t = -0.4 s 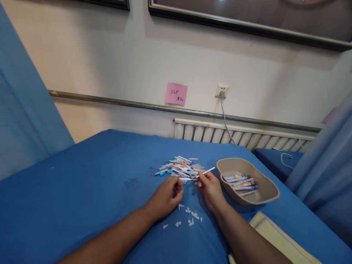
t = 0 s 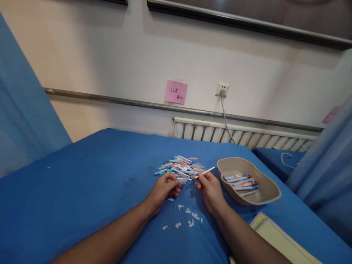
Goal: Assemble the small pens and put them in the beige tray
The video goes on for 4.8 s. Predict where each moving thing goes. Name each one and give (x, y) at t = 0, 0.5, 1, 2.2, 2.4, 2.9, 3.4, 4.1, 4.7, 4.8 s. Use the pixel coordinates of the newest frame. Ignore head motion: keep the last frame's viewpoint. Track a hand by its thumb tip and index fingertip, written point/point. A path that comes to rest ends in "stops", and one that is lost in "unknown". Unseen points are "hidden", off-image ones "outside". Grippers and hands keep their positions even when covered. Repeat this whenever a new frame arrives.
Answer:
white pen refill: (206, 172) (207, 171) (204, 172) (195, 180) (195, 181) (193, 184) (191, 183) (187, 187) (191, 183) (189, 181)
translucent gray pen barrel: (180, 181) (182, 184) (184, 185) (180, 191) (180, 192) (178, 196) (175, 197) (170, 202) (172, 200) (171, 198)
left hand: (181, 181)/(177, 181) (183, 183)/(180, 183) (186, 186)/(182, 185) (187, 186)/(186, 186) (187, 187)/(187, 186) (187, 191)/(187, 189) (186, 190)/(187, 190) (187, 188)/(188, 192) (186, 191)/(186, 192) (185, 188)/(185, 190)
right hand: (200, 173)/(198, 176) (201, 172)/(200, 175) (198, 174)/(197, 177) (203, 171)/(199, 172) (205, 170)/(201, 173) (200, 173)/(196, 175) (199, 174)/(196, 177) (192, 179)/(194, 189) (198, 175)/(195, 184) (203, 172)/(198, 178)

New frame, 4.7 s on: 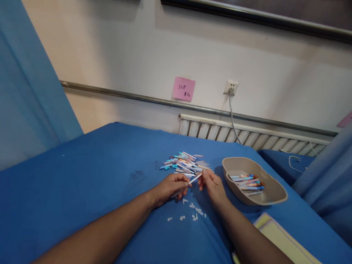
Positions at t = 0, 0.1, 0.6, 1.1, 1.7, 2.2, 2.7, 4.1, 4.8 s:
white pen refill: (196, 178) (194, 176) (182, 165) (184, 165) (189, 172) (192, 175) (182, 163) (184, 165) (174, 156)
translucent gray pen barrel: (181, 190) (180, 188) (173, 179) (174, 179) (178, 180) (181, 182) (172, 176) (172, 178) (165, 169)
light blue pen barrel: hidden hidden (205, 179) (204, 182) (201, 172) (206, 171) (196, 190) stops
left hand: (191, 185)/(191, 186) (189, 182)/(190, 184) (181, 170)/(181, 172) (182, 171)/(181, 173) (186, 176)/(185, 179) (187, 179)/(186, 182) (179, 169)/(178, 171) (181, 170)/(181, 172) (172, 161)/(173, 163)
right hand: (204, 170)/(199, 180) (208, 168)/(203, 174) (210, 182)/(208, 180) (208, 185)/(207, 182) (204, 169)/(204, 168) (207, 167)/(208, 167) (200, 176)/(199, 178) (202, 173)/(203, 177) (188, 187)/(183, 179)

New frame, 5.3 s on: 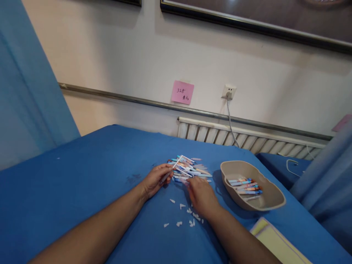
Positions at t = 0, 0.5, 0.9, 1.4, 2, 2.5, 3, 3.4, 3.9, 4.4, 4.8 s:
white pen refill: (177, 163) (188, 179) (189, 180) (188, 181) (184, 181) (185, 183) (186, 184) (187, 181) (187, 184) (184, 177) (183, 170)
pink pen body: (185, 182) (207, 173) (207, 174) (198, 178) (198, 180) (197, 181) (197, 182) (200, 180) (200, 181) (214, 175) (204, 177)
left hand: (175, 168)/(175, 170) (183, 184)/(182, 184) (183, 185)/(182, 186) (186, 185)/(184, 183) (185, 185)/(183, 182) (186, 187)/(185, 184) (186, 188)/(185, 186) (184, 182)/(185, 188) (183, 184)/(187, 187) (179, 182)/(181, 180) (177, 176)/(178, 174)
right hand: (190, 187)/(187, 183) (205, 171)/(208, 169) (204, 172)/(206, 169) (195, 177)/(199, 175) (193, 181)/(196, 179) (192, 183)/(194, 179) (192, 184)/(193, 183) (195, 181)/(197, 178) (197, 178)/(198, 181) (210, 169)/(209, 176) (200, 174)/(201, 178)

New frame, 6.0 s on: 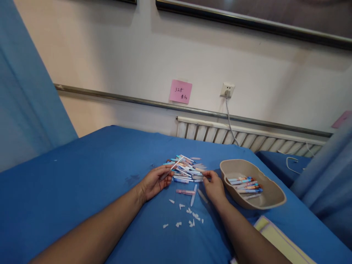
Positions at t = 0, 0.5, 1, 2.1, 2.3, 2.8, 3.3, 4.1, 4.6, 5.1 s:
white pen refill: (177, 163) (177, 163) (180, 167) (180, 167) (180, 167) (181, 167) (189, 177) (186, 184) (189, 179) (186, 183)
pink pen body: (185, 192) (185, 192) (186, 186) hidden hidden (189, 201) stops
blue pen body: (181, 180) (181, 180) hidden (181, 201) (178, 201) (183, 186) (204, 171) (196, 181) (204, 173) (196, 179)
left hand: (172, 170)/(175, 167) (171, 167)/(176, 168) (175, 173)/(176, 171) (176, 174)/(176, 171) (176, 174)/(176, 171) (176, 174)/(176, 172) (183, 183)/(185, 180) (185, 187)/(185, 185) (184, 184)/(183, 181) (185, 185)/(183, 188)
right hand: (204, 177)/(202, 175) (186, 191)/(182, 189) (191, 187)/(192, 187) (184, 202)/(182, 197) (184, 203)/(183, 200) (188, 192)/(184, 187) (204, 170)/(206, 170) (190, 184)/(193, 182) (200, 173)/(201, 175) (190, 181)/(193, 181)

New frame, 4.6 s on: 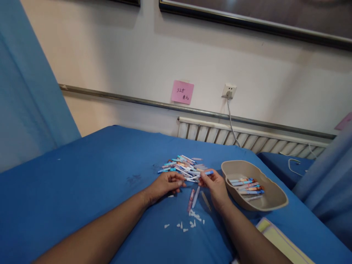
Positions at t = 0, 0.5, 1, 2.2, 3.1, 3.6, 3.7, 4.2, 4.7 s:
white pen refill: (190, 179) (188, 183) (189, 171) (202, 176) (206, 174) (204, 176) (204, 176) (202, 178) (194, 179)
blue pen body: (206, 174) (198, 179) (205, 173) hidden (185, 194) stops
left hand: (185, 184)/(185, 181) (187, 185)/(184, 188) (182, 177)/(180, 181) (192, 193)/(190, 179) (188, 182)/(187, 177) stops
right hand: (201, 174)/(202, 175) (192, 181)/(194, 181) (204, 171)/(204, 173) (199, 175)/(198, 178) (203, 173)/(202, 174) (199, 176)/(199, 177) (199, 176)/(199, 176) (198, 178)/(198, 180) (200, 175)/(200, 180)

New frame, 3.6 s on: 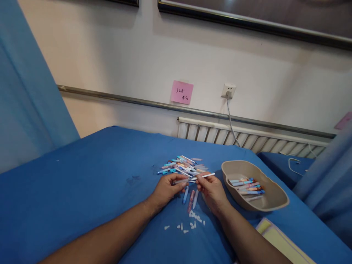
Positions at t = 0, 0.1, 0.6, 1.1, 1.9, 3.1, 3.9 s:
white pen refill: (205, 176) (204, 176) (202, 178) (194, 180) (192, 181) (203, 175) (204, 175)
translucent gray pen barrel: (181, 180) (182, 181) (182, 184) (181, 182) (180, 180) (173, 175) (174, 176)
left hand: (189, 184)/(188, 179) (189, 184)/(189, 180) (189, 187)/(189, 183) (189, 185)/(186, 181) (188, 183)/(185, 182) (179, 177)/(178, 179) (182, 176)/(179, 177)
right hand: (199, 176)/(199, 177) (199, 176)/(199, 177) (198, 179)/(198, 180) (200, 176)/(200, 181) (196, 177)/(195, 187) (208, 170)/(208, 176) (208, 171)/(208, 176)

